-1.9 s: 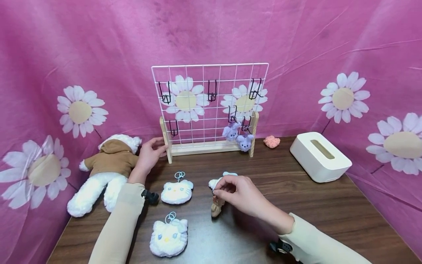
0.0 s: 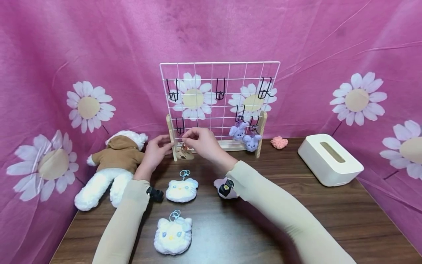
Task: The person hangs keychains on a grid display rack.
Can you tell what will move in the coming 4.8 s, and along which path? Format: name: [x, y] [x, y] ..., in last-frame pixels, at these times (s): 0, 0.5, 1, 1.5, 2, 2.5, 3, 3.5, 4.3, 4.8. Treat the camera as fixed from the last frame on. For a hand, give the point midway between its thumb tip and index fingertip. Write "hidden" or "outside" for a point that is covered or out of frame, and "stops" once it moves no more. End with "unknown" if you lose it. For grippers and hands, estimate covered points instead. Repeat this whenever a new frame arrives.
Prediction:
right hand: [186, 139] [184, 136] [184, 133] [185, 131] [187, 132] [203, 143] [219, 161] [234, 172] [235, 180] [236, 180]

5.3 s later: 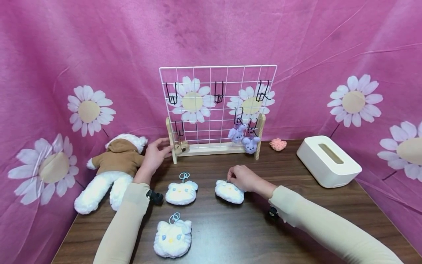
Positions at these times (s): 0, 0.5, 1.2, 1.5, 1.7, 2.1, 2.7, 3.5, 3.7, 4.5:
white plush cat keychain: [229, 191] [229, 193] [228, 193] [229, 194] [228, 194] [229, 192] [236, 175] [245, 159] [248, 156] [260, 135]
right hand: [234, 182] [234, 179] [233, 176] [235, 176] [237, 175] [239, 171] [243, 162] [253, 142] [257, 135] [271, 111]

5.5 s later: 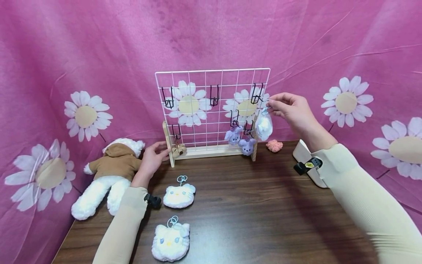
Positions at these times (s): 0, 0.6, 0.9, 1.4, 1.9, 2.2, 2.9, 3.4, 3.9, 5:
white plush cat keychain: [264, 126] [258, 125] [255, 123] stops
right hand: [273, 100] [268, 101] [267, 98] [267, 97] [270, 103] [272, 107] [266, 127] [251, 148] [236, 161] [201, 201]

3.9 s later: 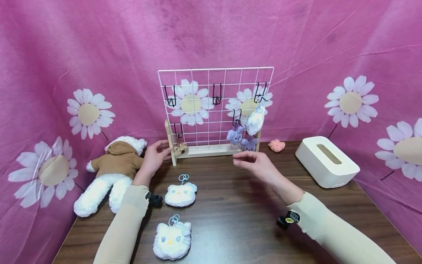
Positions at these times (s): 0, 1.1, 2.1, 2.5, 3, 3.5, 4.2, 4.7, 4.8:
right hand: [238, 161] [203, 200] [181, 222] [180, 224] [176, 225] [173, 226] [176, 229] stops

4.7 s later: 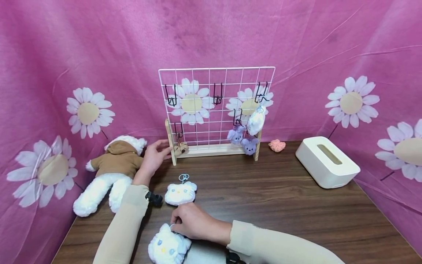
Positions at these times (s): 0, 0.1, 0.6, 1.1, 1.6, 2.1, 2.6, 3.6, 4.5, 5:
white plush cat keychain: [168, 247] [168, 247] [168, 247] [168, 247] [171, 243] [182, 224] [192, 209] [212, 174] [219, 140] [222, 129]
right hand: [175, 231] [175, 231] [176, 230] [177, 224] [179, 222] [186, 210] [193, 200] [215, 154] [225, 116] [227, 106]

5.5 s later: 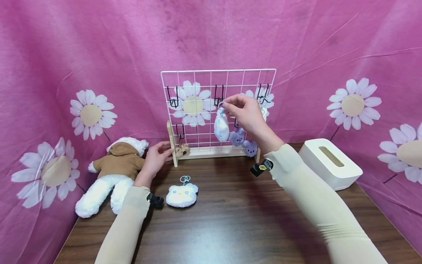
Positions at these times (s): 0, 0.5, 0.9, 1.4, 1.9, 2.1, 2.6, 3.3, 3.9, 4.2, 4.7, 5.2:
right hand: [227, 102] [228, 101] [229, 101] [229, 101] [229, 100] [228, 99] [227, 100] [231, 109] [226, 126] [222, 140] [209, 160] [199, 172]

